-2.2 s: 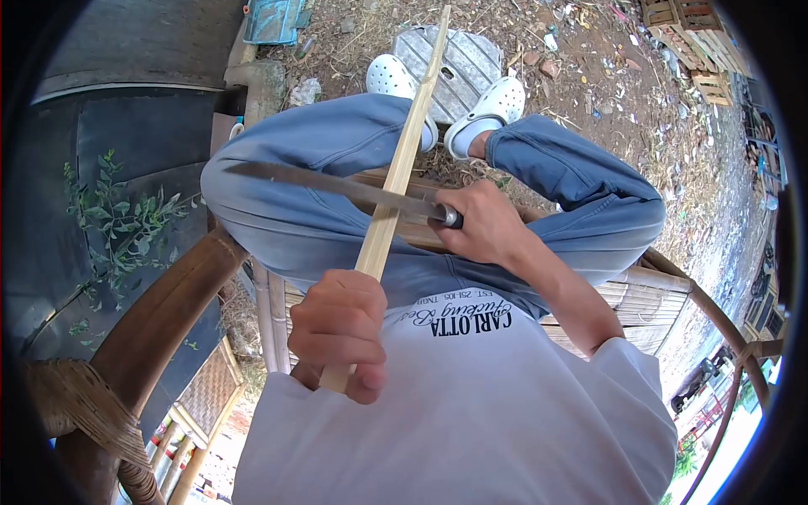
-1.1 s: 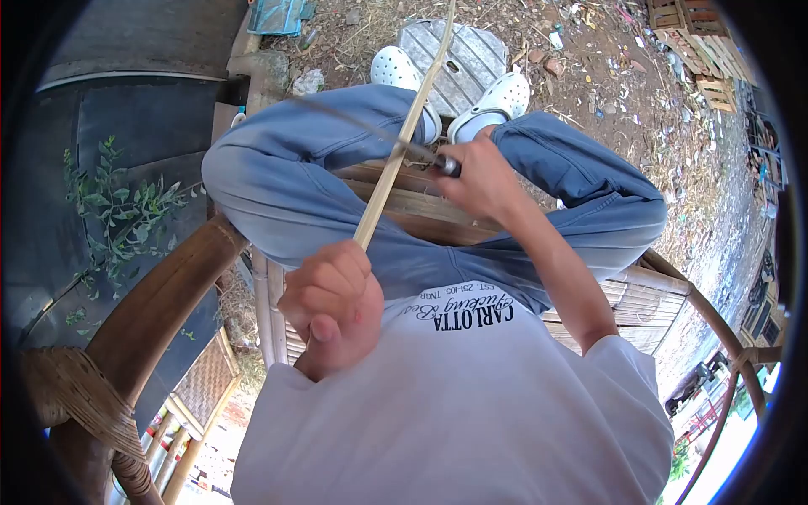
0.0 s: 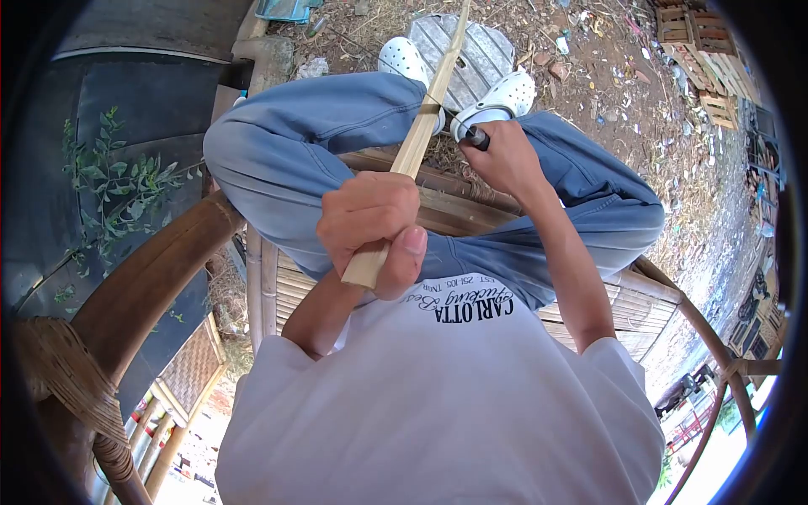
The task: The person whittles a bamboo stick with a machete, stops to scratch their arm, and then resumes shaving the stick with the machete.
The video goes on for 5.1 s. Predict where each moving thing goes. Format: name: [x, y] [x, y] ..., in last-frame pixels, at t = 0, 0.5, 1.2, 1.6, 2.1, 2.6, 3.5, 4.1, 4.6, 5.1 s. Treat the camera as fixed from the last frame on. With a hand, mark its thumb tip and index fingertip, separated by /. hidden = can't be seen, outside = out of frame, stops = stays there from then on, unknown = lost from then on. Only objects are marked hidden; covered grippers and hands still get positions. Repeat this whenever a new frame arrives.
bamboo stick: [420, 130] [405, 128] [427, 133] [418, 138] [406, 147] [401, 154] [479, 126] [443, 143] [415, 135] [402, 126]
machete with a black handle: [429, 104] [383, 109] [380, 143] [406, 109] [376, 124] [428, 87] [753, 134] hidden hidden hidden
left hand: [419, 230]/[395, 238] [378, 191]/[370, 211] [424, 268]/[398, 271] [394, 291]/[372, 288] [368, 320]/[351, 315] [333, 364]/[321, 356] [414, 393]/[376, 355] [383, 393]/[352, 346] [387, 356]/[359, 324] [370, 336]/[349, 305]
right hand: [462, 150]/[471, 147] [449, 162]/[454, 158] [454, 177]/[466, 177] [448, 163]/[455, 156] [452, 162]/[456, 154] [467, 132]/[474, 128] [708, 126]/[702, 166] [574, 151]/[568, 159] [577, 166]/[571, 172] [584, 176]/[575, 179]

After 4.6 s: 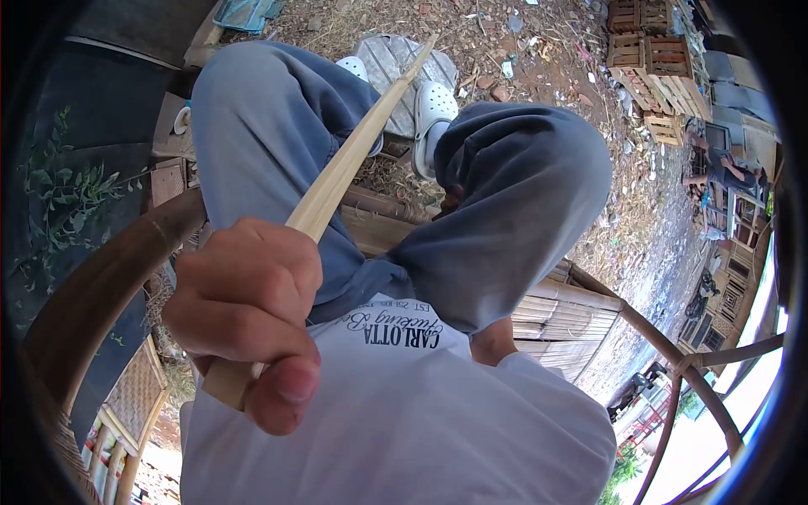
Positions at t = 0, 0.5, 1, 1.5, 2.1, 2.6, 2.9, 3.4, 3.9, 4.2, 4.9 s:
bamboo stick: [346, 167] [334, 157] [422, 241] [400, 292] [406, 302] [354, 175] [346, 124] [343, 89] [365, 197] [331, 179] [310, 238]
machete with a black handle: hidden hidden [571, 181] [546, 139] [583, 158] [615, 176] hidden hidden hidden [529, 295] [517, 319]
left hand: [322, 390]/[293, 357] [304, 371]/[282, 338] [392, 358]/[360, 333] [361, 305]/[375, 282] [266, 436]/[268, 393] [275, 393]/[262, 341] [261, 343]/[264, 310] [263, 291]/[262, 275] [207, 290]/[233, 304] [126, 259]/[170, 285] [110, 319]/[160, 332]
right hand: [513, 187]/[506, 193] [519, 197]/[511, 200] [539, 196]/[530, 193] [516, 147]/[522, 155] [551, 236]/[537, 232] [557, 175]/[541, 173] [525, 141]/[513, 145] [522, 129]/[510, 134] [546, 217]/[532, 216] [512, 304]/[519, 307] [445, 268]/[431, 263]

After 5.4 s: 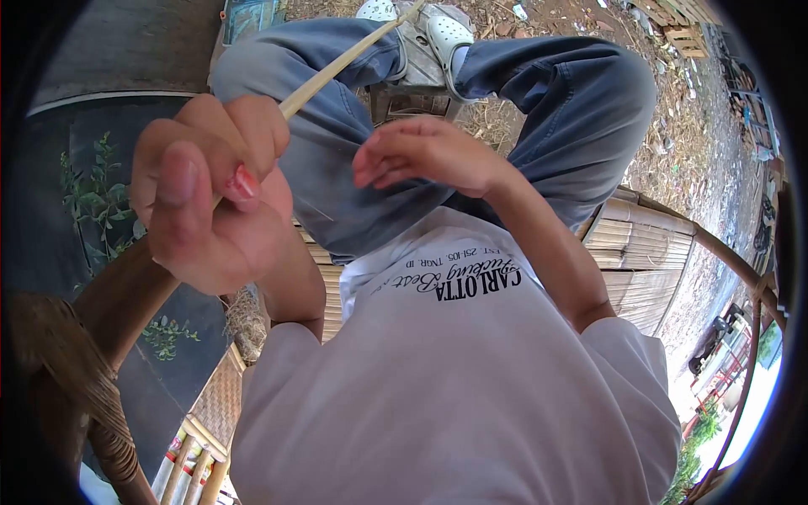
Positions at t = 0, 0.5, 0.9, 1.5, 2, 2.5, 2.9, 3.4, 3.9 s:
bamboo stick: [319, 81] [337, 90] [347, 81] [421, 54] [425, 45] [400, 30] [397, 65] [379, 73] [343, 98]
machete with a black handle: [585, 229] [585, 229] [585, 229] [585, 229] [703, 161] [369, 87] [365, 87] [386, 57] [340, 72]
left hand: [154, 172]/[212, 199] [155, 184]/[205, 203] [151, 173]/[196, 189] [372, 199]/[349, 180] [274, 226]/[364, 166] [339, 220]/[417, 173] [375, 322]/[409, 228] [313, 356]/[364, 268] [263, 437]/[298, 364]
right hand: [398, 92]/[391, 93] [466, 71]/[471, 62] [474, 147]/[459, 145] [563, 257]/[595, 255] [629, 245]/[629, 246] [450, 131]/[463, 126] [439, 124]/[445, 124] [431, 100]/[439, 102] [408, 94]/[416, 99]

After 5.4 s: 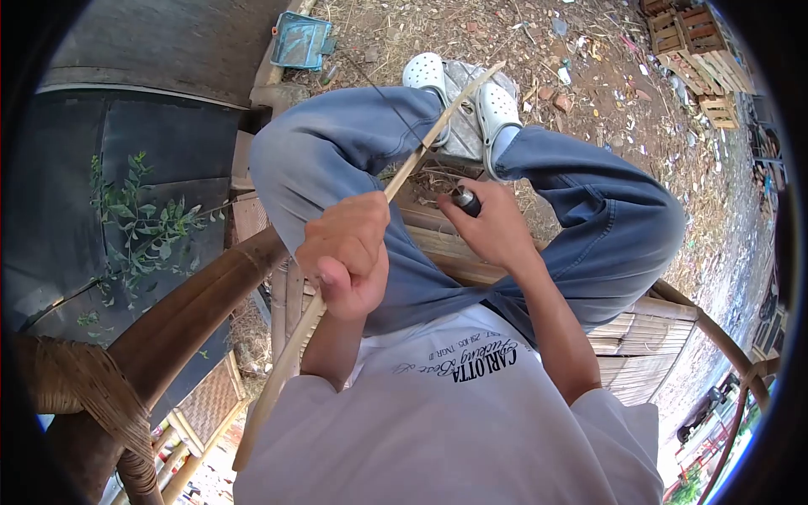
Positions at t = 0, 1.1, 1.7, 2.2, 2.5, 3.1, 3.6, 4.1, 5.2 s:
bamboo stick: [389, 194] [406, 204] [399, 221] [394, 226] [384, 216] [367, 218] [384, 218] hidden [420, 227]
machete with a black handle: [414, 136] [427, 123] [460, 125] [441, 133] [412, 142] [423, 131] [434, 140] [460, 147] [482, 162]
left hand: [304, 261]/[348, 270] [328, 308]/[341, 308] [325, 351]/[327, 335] [357, 404]/[318, 345] [313, 385]/[321, 351] [247, 279]/[298, 318] [262, 267]/[316, 304] unknown
right hand: [448, 188]/[461, 199] [460, 184]/[464, 185] [466, 185]/[472, 189] [481, 184]/[488, 185] [452, 196]/[461, 198] [435, 192]/[442, 197] [433, 197]/[437, 202] [434, 187]/[432, 201] [466, 176]/[465, 205]

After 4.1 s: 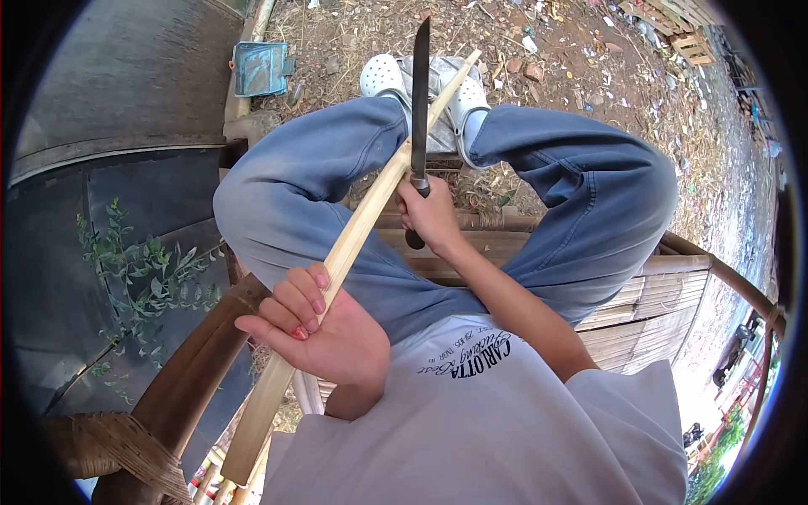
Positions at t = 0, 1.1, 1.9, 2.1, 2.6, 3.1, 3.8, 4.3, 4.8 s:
bamboo stick: hidden [365, 224] [333, 215] [324, 210] [338, 227] [334, 222] [321, 202] [323, 213] [309, 209]
machete with a black handle: [419, 133] [439, 142] [368, 149] [390, 135] [357, 167] [384, 151] [419, 133] [420, 140] [402, 133]
right hand: [400, 180]/[401, 195] [424, 160]/[431, 191] [407, 195]/[429, 205] [418, 188]/[432, 192] [411, 198]/[427, 207] [428, 200]/[438, 206] [435, 167]/[448, 180] [435, 155]/[437, 190] [420, 146]/[430, 180]

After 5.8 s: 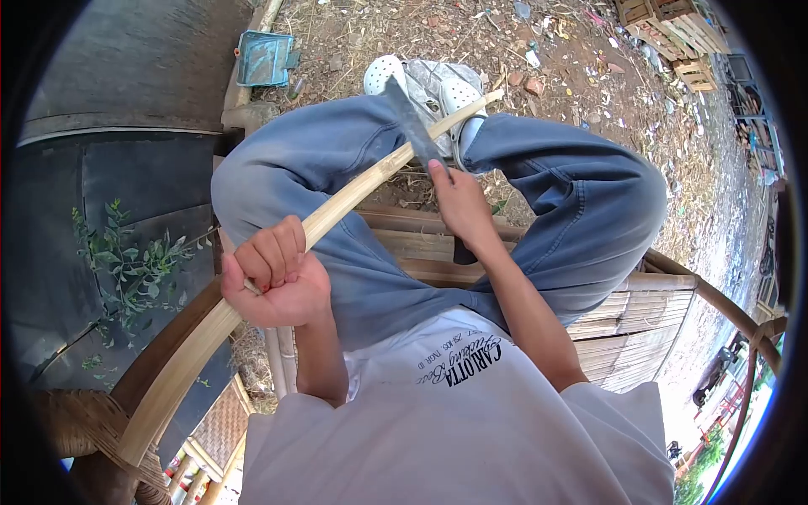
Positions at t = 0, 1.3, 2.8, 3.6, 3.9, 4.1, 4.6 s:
bamboo stick: [323, 221] [330, 205] [328, 230] [329, 233] [328, 234] [326, 235] [318, 249]
machete with a black handle: [423, 145] [417, 143] [336, 182] [346, 170] [352, 168] [384, 143] [380, 160]
left hand: [218, 251]/[260, 284] [124, 426]/[194, 447] [212, 310]/[279, 329] [243, 334]/[286, 337] [260, 350]/[289, 343] [259, 347]/[288, 342] [272, 355]/[296, 344]
right hand: [425, 160]/[429, 189] [433, 180]/[437, 198] [400, 222]/[409, 223] [403, 203]/[414, 203] [407, 190]/[419, 189] [413, 183]/[426, 184] [409, 200]/[425, 201]

